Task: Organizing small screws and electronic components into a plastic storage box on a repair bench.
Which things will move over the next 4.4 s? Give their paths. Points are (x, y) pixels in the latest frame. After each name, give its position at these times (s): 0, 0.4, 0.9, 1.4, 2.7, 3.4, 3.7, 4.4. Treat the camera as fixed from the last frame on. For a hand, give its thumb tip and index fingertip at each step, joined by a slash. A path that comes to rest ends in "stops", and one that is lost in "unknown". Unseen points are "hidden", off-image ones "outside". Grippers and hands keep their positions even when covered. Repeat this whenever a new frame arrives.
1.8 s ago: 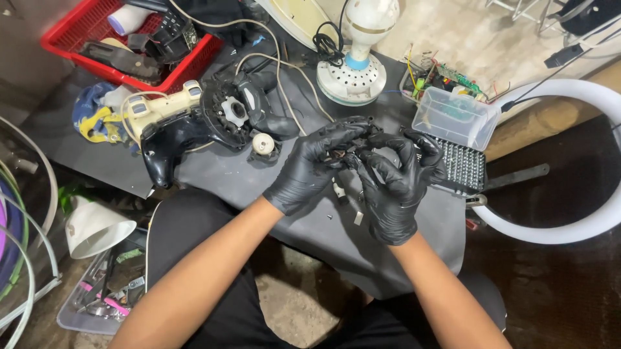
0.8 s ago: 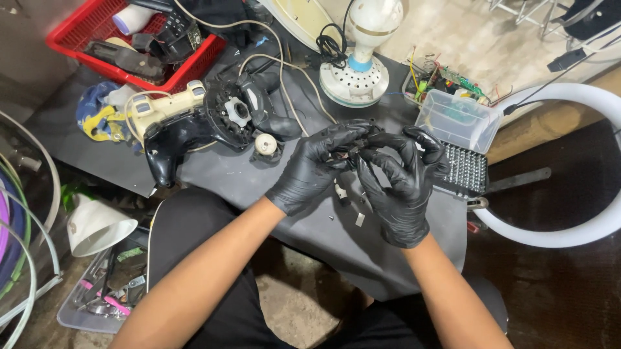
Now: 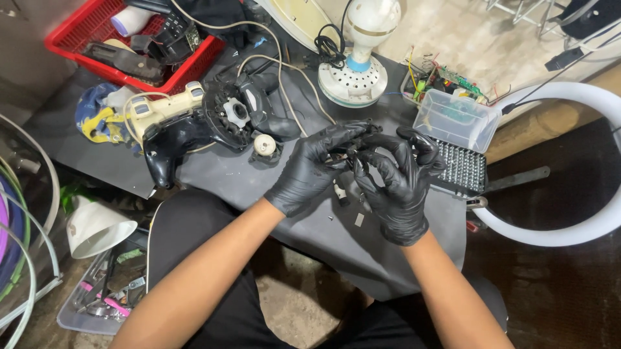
small black motor assembly with wires: (346, 154) (346, 155) (348, 155) (350, 150) (321, 126) (329, 135) stops
silver and black precision screwdriver: (337, 185) (337, 185) (337, 185) (337, 185) (374, 140) (361, 160) stops
left hand: (372, 157)/(373, 127) (375, 158)/(375, 126) (373, 155)/(374, 127) (370, 159)/(369, 123) (326, 129)/(328, 97) (341, 135)/(339, 107) (339, 152)/(341, 111) (336, 128)/(341, 106)
right hand: (360, 161)/(365, 161) (359, 160)/(361, 161) (357, 157)/(359, 156) (377, 151)/(372, 152) (377, 153)/(378, 151) (374, 169)/(373, 172) (379, 178)/(369, 162) (373, 171)/(369, 166)

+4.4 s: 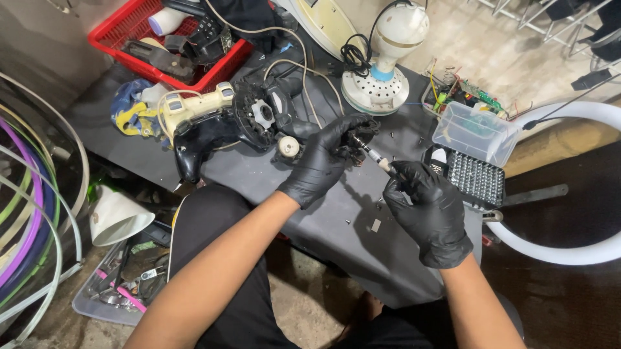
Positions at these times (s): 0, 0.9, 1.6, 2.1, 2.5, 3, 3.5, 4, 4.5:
left hand: (363, 133)/(370, 113) (362, 139)/(368, 117) (362, 141)/(368, 118) (362, 144)/(367, 119) (364, 146)/(367, 120) (361, 149)/(365, 123) (359, 149)/(362, 121) (360, 151)/(363, 122) (359, 155)/(362, 125)
right hand: (396, 177)/(392, 172) (396, 175)/(393, 163) (395, 169)/(395, 169) (395, 171)/(401, 167) (389, 171)/(399, 172) (391, 171)/(404, 169) (396, 165)/(409, 159) stops

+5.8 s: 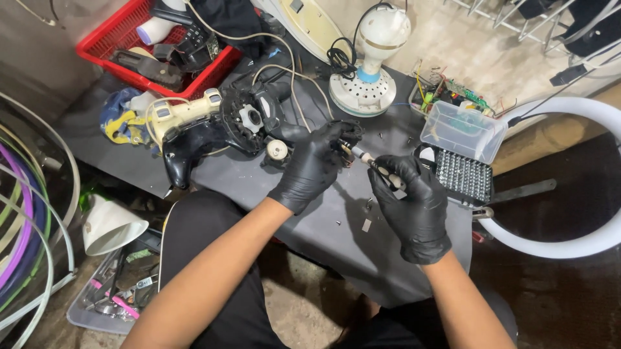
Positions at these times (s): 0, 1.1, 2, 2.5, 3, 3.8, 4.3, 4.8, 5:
silver and black precision screwdriver: (372, 163) (364, 171) (369, 172) (362, 173) (361, 177) (362, 173) (365, 174) (368, 173) (364, 166)
left hand: (349, 154)/(355, 126) (352, 155)/(353, 131) (354, 156)/(356, 136) (348, 156)/(349, 136) (348, 160)/(347, 134) (348, 155)/(346, 133) (356, 156)/(352, 133) (353, 159)/(351, 134) (351, 151)/(348, 128)
right hand: (371, 167)/(380, 159) (364, 184)/(369, 171) (371, 181)/(380, 178) (362, 176)/(368, 180) (366, 197)/(367, 179) (360, 179)/(365, 176) (365, 182)/(366, 183) (361, 178)/(372, 172) (375, 181)/(370, 171)

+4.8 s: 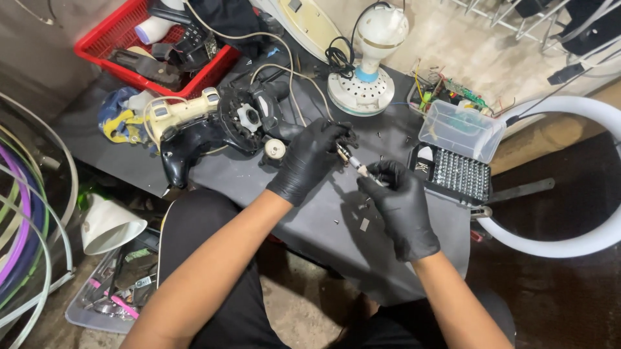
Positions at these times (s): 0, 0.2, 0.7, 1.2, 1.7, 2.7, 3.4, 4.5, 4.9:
silver and black precision screwdriver: (364, 171) (360, 163) (357, 171) (361, 175) (362, 175) (363, 174) (406, 152) (338, 158) (329, 150)
left hand: (349, 157)/(348, 132) (347, 149)/(344, 126) (341, 148)/(341, 131) (347, 161)/(350, 143) (349, 154)/(351, 135) (346, 151)/(345, 138) (335, 158)/(339, 131) (349, 136)/(349, 140) (338, 134)/(336, 132)
right hand: (357, 176)/(368, 169) (371, 178)/(366, 169) (358, 176)/(361, 170) (371, 189)/(365, 175) (361, 180)/(365, 176) (362, 178)/(366, 171) (408, 159)/(405, 149) (354, 163)/(346, 153) (360, 137)/(380, 121)

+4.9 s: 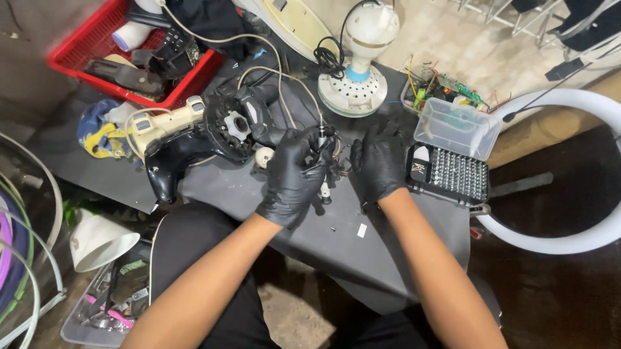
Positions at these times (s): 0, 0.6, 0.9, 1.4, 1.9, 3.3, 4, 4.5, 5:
small black motor assembly with wires: (330, 157) (330, 158) (331, 161) (330, 160) (340, 168) (339, 180) stops
silver and black precision screwdriver: (322, 159) (322, 158) (322, 158) (317, 157) (331, 167) (339, 174) stops
left hand: (331, 143)/(329, 141) (333, 144)/(327, 143) (335, 145)/(330, 142) (331, 147)/(328, 144) (345, 162)/(340, 166) (346, 186)/(344, 166) (351, 176)/(346, 173) (350, 179)/(344, 178) (347, 177)/(340, 178)
right hand: (355, 141)/(375, 123) (365, 171)/(369, 167) (357, 153)/(348, 129) (375, 193)/(356, 175) (400, 197)/(380, 169) (346, 194)/(357, 170) (369, 191)/(375, 182) (397, 205)/(392, 169) (390, 215)/(386, 174)

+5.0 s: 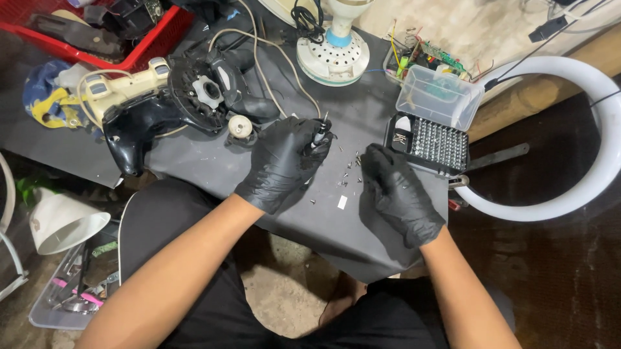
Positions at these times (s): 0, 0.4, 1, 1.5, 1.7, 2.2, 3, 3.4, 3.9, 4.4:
right hand: (370, 187)/(367, 145) (371, 190)/(370, 157) (377, 181)/(377, 155) (365, 175)/(378, 136) (364, 180)/(380, 147) (403, 153)/(396, 140) (403, 154)/(393, 143) (365, 192)/(359, 162) (348, 178)/(363, 148) (325, 186)/(332, 161)

